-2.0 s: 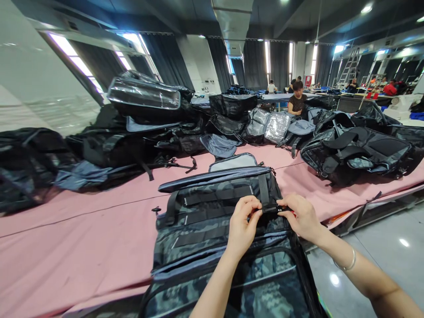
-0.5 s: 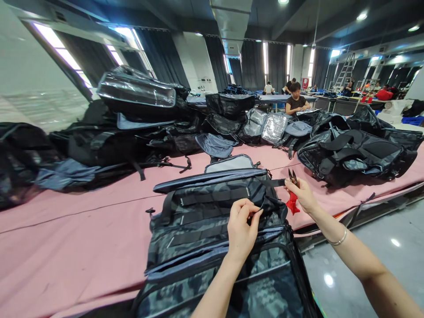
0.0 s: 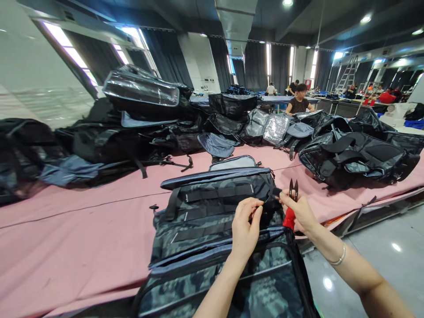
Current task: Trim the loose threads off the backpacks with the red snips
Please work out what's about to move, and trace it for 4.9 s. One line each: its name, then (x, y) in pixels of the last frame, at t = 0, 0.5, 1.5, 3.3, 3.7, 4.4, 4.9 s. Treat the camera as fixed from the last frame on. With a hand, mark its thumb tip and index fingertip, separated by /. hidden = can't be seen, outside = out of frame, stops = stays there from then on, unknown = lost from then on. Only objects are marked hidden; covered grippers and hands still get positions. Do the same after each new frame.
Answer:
black camouflage backpack: (222, 246) (218, 248) (216, 248) (225, 214) (208, 250) stops
red thread snips: (291, 203) (280, 216) (277, 218) (297, 215) (280, 219) (280, 221) (279, 217)
left hand: (260, 209)/(263, 207) (265, 208)/(264, 205) (264, 209)/(263, 209) (267, 221)/(264, 219) (255, 218)/(249, 227) (255, 223)/(249, 232) (260, 218)/(259, 223)
right hand: (281, 195)/(281, 198) (266, 209)/(269, 214) (265, 203)/(270, 208) (286, 209)/(286, 213) (277, 210)/(274, 206) (267, 216)/(265, 213) (272, 209)/(273, 208)

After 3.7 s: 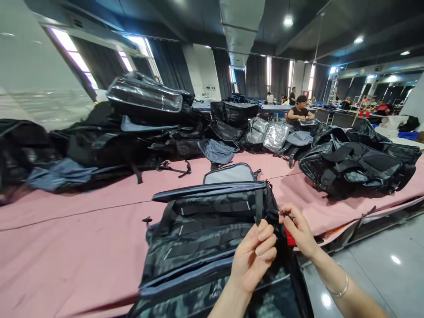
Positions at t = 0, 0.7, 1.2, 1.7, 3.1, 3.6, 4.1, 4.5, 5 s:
black camouflage backpack: (215, 261) (215, 260) (216, 260) (216, 258) (219, 254) (232, 248) (266, 236) (282, 245) (285, 242)
red thread snips: (287, 229) (286, 231) (286, 227) (290, 218) (281, 207) (286, 207) (308, 177) (260, 222) (288, 183)
left hand: (263, 227)/(256, 237) (263, 233)/(256, 242) (268, 228)/(266, 233) (269, 225)/(268, 234) (242, 216)/(242, 228) (176, 219)/(178, 208) (205, 212)/(203, 217) (247, 210)/(246, 217) (254, 216)/(252, 214)
right hand: (284, 219)/(280, 215) (274, 226)/(272, 222) (279, 219)/(279, 217) (286, 220)/(285, 219) (269, 199)/(273, 202) (274, 200)/(276, 200) (300, 168)/(304, 170) (255, 221)/(248, 217) (280, 173)/(281, 178)

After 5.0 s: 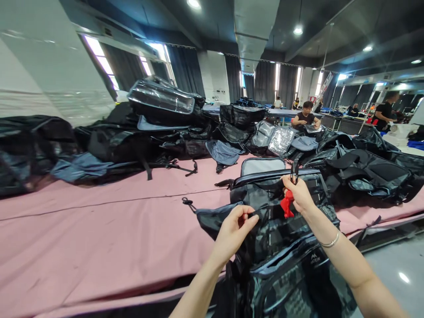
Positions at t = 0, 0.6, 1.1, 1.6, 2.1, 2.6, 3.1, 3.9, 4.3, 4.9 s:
red thread snips: (291, 187) (278, 208) (268, 208) (273, 209) (277, 206) (272, 227) (280, 199) (275, 209) (281, 207) (282, 208)
right hand: (283, 176)/(284, 181) (276, 204)/(265, 200) (267, 206)/(260, 211) (263, 200)/(264, 209) (274, 208)/(274, 201) (266, 223)/(263, 216) (275, 204)/(275, 197) (266, 216)/(265, 204) (274, 210)/(273, 203) (274, 211)/(273, 203)

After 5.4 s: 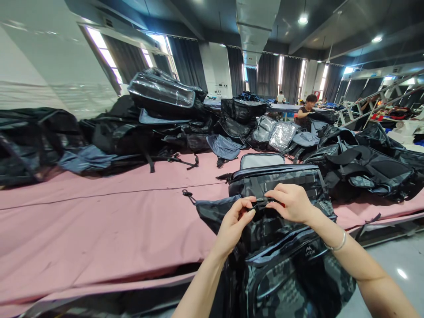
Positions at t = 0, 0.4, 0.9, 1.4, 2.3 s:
red thread snips: (273, 201) (270, 200) (267, 204) (268, 212) (274, 207)
right hand: (267, 205)/(266, 197) (264, 206)/(262, 198) (257, 207)/(254, 200) (265, 206)/(257, 208) (275, 209)/(272, 205)

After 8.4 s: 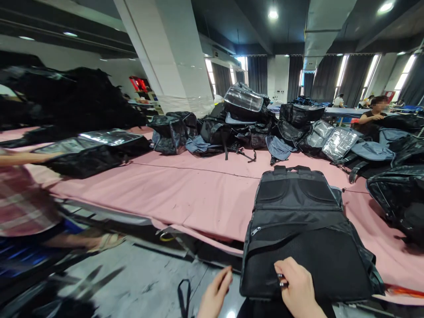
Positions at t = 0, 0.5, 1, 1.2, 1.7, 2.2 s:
black camouflage backpack: (301, 230) (302, 227) (303, 227) (304, 226) (301, 219) (301, 218)
red thread snips: (283, 281) (282, 284) (283, 284) (286, 281) (296, 285) (295, 289)
left hand: (236, 277)/(238, 273) (221, 241)/(227, 241) unknown
right hand: (290, 280)/(276, 275) (290, 277)/(276, 270) (291, 279)/(276, 270) (290, 277)/(279, 268) (289, 290)/(289, 275) (290, 293)/(288, 285)

